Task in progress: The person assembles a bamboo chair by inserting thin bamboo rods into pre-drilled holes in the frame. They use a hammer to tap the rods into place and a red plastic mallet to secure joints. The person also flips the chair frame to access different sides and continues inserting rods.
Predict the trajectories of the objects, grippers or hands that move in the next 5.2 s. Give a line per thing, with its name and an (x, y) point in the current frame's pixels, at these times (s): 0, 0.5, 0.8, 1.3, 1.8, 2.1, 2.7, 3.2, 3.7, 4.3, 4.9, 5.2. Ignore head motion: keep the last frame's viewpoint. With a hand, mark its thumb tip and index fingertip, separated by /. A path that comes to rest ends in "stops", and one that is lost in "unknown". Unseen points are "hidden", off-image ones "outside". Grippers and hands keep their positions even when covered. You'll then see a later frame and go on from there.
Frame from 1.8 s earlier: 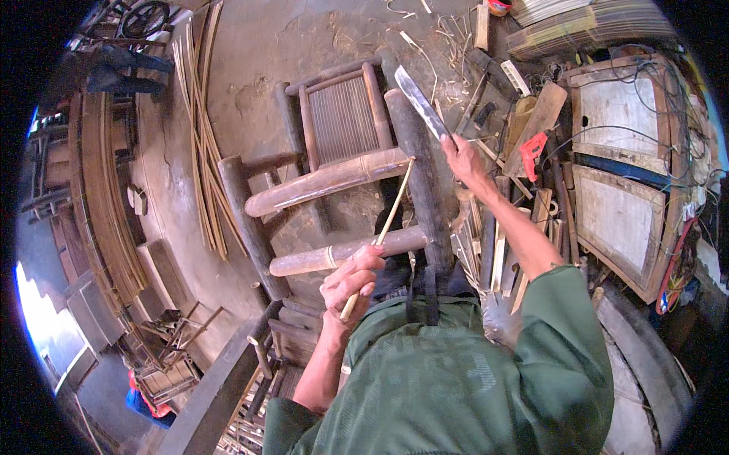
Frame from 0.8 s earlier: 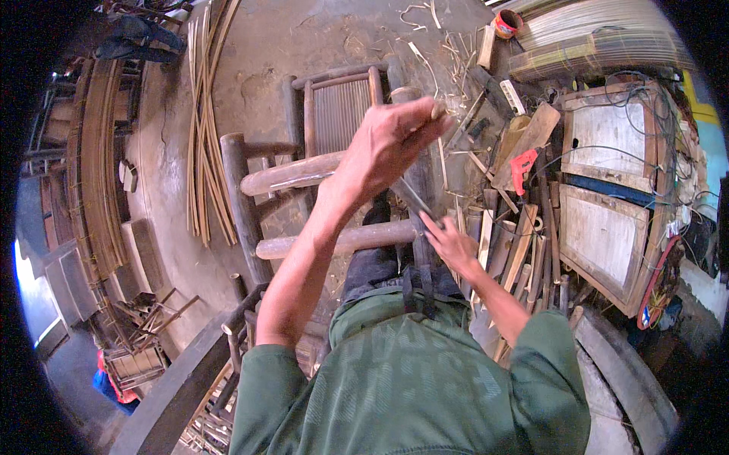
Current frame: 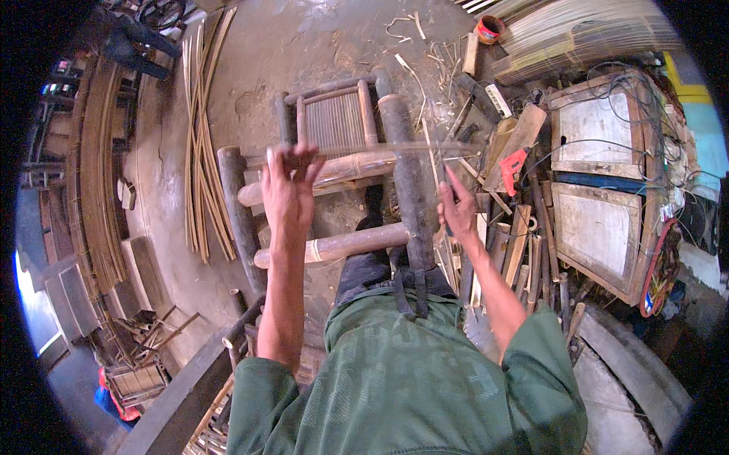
thin bamboo rod: (362, 149) (396, 237) (343, 300) (343, 314) (325, 339) (327, 347) (331, 344) (326, 347) (321, 347) (329, 335) (340, 340) (329, 344)
machete with dark handle: (442, 182) (404, 184) (408, 218) (332, 280) (313, 302) (319, 254) (324, 300) (314, 306) (308, 311) (318, 291) (336, 292) (353, 238)
left hand: (274, 153)/(288, 150) (376, 276)/(368, 257) (348, 285)/(350, 263) (345, 310)/(349, 291) (322, 336)/(332, 323) (328, 347)/(335, 331) (332, 346)/(338, 329) (322, 346)/(328, 327) (317, 347)/(325, 329) (333, 347)/(338, 327) (339, 348)/(348, 332) (332, 360)/(334, 340)
right hand: (442, 187)/(446, 171) (411, 211)/(406, 188) (400, 246)/(412, 206) (372, 274)/(360, 257) (353, 280)/(355, 273) (368, 268)/(373, 262) (359, 303)/(360, 295) (349, 289)/(353, 281) (337, 296)/(341, 289) (356, 282)/(355, 272) (367, 284)/(372, 278) (397, 237)/(400, 234)

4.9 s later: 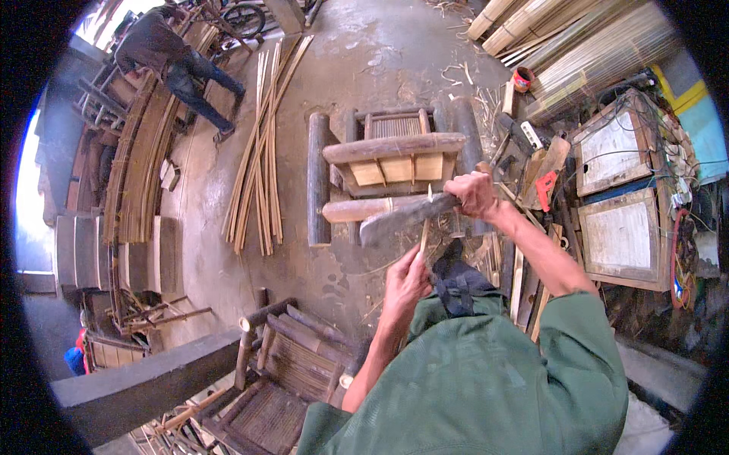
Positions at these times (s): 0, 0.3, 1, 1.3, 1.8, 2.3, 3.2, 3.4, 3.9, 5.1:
thin bamboo rod: (423, 250) (410, 254) (347, 310) (378, 249) (421, 162) (418, 174) (506, 185) stops
machete with dark handle: (419, 212) (435, 175) (537, 127) (504, 195) (537, 191) (548, 208) (622, 213) (660, 223) (548, 187) (559, 196)
left hand: (423, 255)/(430, 245) (412, 270)/(414, 255) (343, 285)/(337, 271) (293, 235)/(301, 224) (461, 182)/(464, 183) (460, 184)/(460, 182) (527, 183)/(519, 165) (535, 166)/(528, 166) (534, 165)/(527, 173) (535, 166)/(527, 179)
right hand: (450, 200)/(455, 194) (472, 172)/(474, 171) (541, 125)/(540, 124) (497, 215)/(506, 202) (537, 223)/(542, 209) (546, 238)/(551, 226) (606, 211)/(615, 194) (596, 220)/(604, 205) (569, 232)/(574, 223) (558, 254)/(566, 238)

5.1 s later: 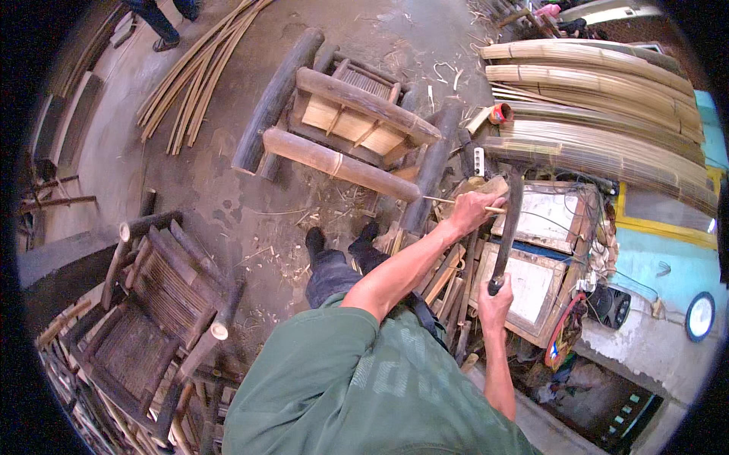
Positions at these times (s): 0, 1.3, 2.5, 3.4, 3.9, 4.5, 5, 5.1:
thin bamboo rod: (464, 204) (466, 215) (462, 209) (468, 209) (461, 216) (460, 218) (438, 230) (433, 232)
machete with dark handle: (508, 237) (522, 247) (504, 242) (504, 220) (423, 184) (427, 187) (409, 194) (424, 184)
left hand: (502, 202)/(487, 208) (502, 209)/(491, 213) (500, 211)/(484, 216) (491, 220)/(483, 214) (468, 224)/(464, 225) (467, 226)/(460, 230) (447, 244)/(430, 256) (440, 244)/(425, 259)
right hand: (486, 285)/(497, 274) (507, 281)/(516, 274) (489, 288)/(497, 283) (478, 251)/(487, 240) (428, 206)/(425, 217) (433, 205)/(433, 212) (423, 209)/(423, 219) (427, 205)/(425, 216)

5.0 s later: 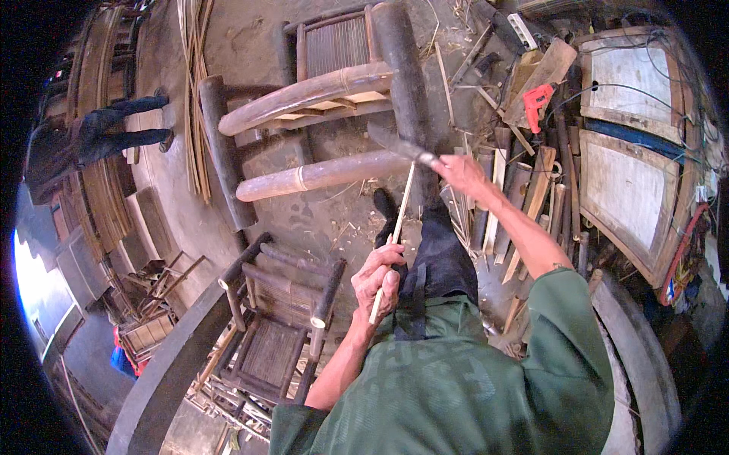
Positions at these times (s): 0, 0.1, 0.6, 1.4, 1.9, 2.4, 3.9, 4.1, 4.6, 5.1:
thin bamboo rod: (394, 241) (391, 243) (374, 241) (341, 230) (304, 265) (262, 325) (132, 241) (135, 232) (126, 233) (115, 217)
machete with dark handle: (410, 149) (425, 126) (425, 134) (430, 148) (304, 210) (198, 254) (242, 164) (156, 168) (157, 155) (184, 128)
left hand: (394, 269)/(395, 275) (386, 272)/(392, 278) (345, 269)/(356, 258) (310, 263)/(317, 259) (316, 311)/(308, 291) (240, 310)/(239, 295) (128, 229)/(140, 216) (128, 213)/(139, 199) (119, 217)/(129, 205) (111, 201)/(122, 191)
right hand: (435, 161)/(446, 169) (437, 155)/(447, 164) (437, 167)/(447, 175) (434, 181)/(442, 189) (314, 237)/(322, 230) (242, 279)/(213, 258) (236, 169)/(247, 163) (167, 194)/(171, 184) (163, 178)/(169, 170) (179, 143)/(192, 134)

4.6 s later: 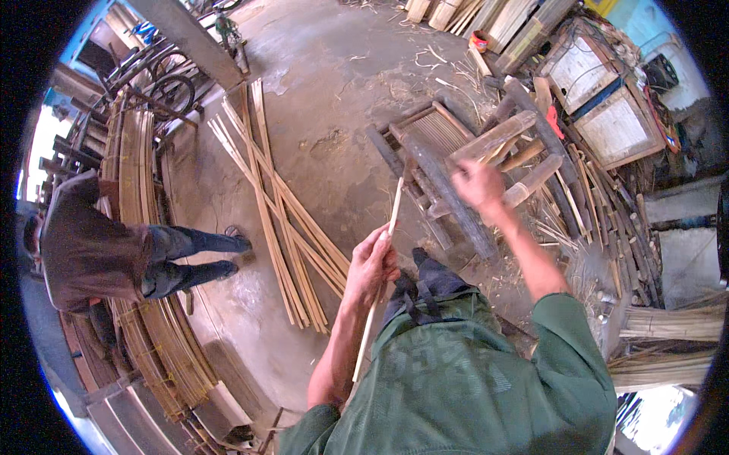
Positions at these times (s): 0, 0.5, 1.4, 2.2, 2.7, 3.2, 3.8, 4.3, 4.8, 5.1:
thin bamboo rod: (379, 278) (370, 243) (389, 128) (440, 120) (444, 148) (456, 174) (454, 181) stops
machete with dark handle: (435, 159) (477, 128) (459, 131) (453, 223) (460, 185) (481, 208) (415, 276) (410, 198) (442, 198) (412, 193)
left hand: (387, 235)/(395, 223) (381, 202)/(391, 198) (423, 128)/(427, 120) (446, 133)/(451, 132) (450, 160)/(456, 157) (471, 191)/(479, 192) (467, 201)/(472, 200) (461, 197)/(459, 195) (468, 195)/(468, 197) (466, 198)/(465, 194)
right hand: (456, 177)/(457, 172) (475, 140)/(476, 138) (451, 150)/(452, 152) (413, 230)/(439, 241) (421, 201)/(451, 207) (472, 194)/(489, 196) (421, 240)/(428, 243) (395, 206)/(403, 208) (386, 196)/(398, 202) (431, 193)/(435, 194)

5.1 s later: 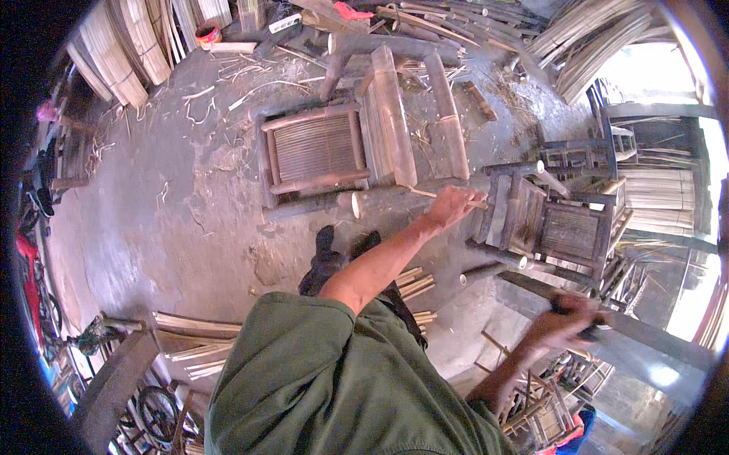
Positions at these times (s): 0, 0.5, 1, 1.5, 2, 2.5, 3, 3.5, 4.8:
thin bamboo rod: (449, 199) (447, 196) (445, 195) (439, 194) (437, 197) (441, 190) (436, 186) (406, 176) (351, 164)
machete with dark handle: (624, 346) (524, 276) (481, 221) (474, 220) (507, 218) (468, 208) (394, 198) (409, 199) (384, 211)
left hand: (477, 202)/(471, 200) (481, 199)/(470, 197) (475, 200)/(469, 196) (466, 196)/(460, 192) (464, 195)/(459, 192) (461, 196)/(457, 190) (440, 189)/(436, 188) (396, 163)/(389, 173) (309, 138)/(317, 145)
right hand: (559, 292)/(560, 290) (526, 275)/(533, 272) (471, 269)/(480, 265) (461, 266)/(472, 258) (470, 258)/(482, 258) (445, 240)/(466, 228) (384, 214)/(383, 215) (399, 209)/(397, 209) (374, 230)/(373, 229)

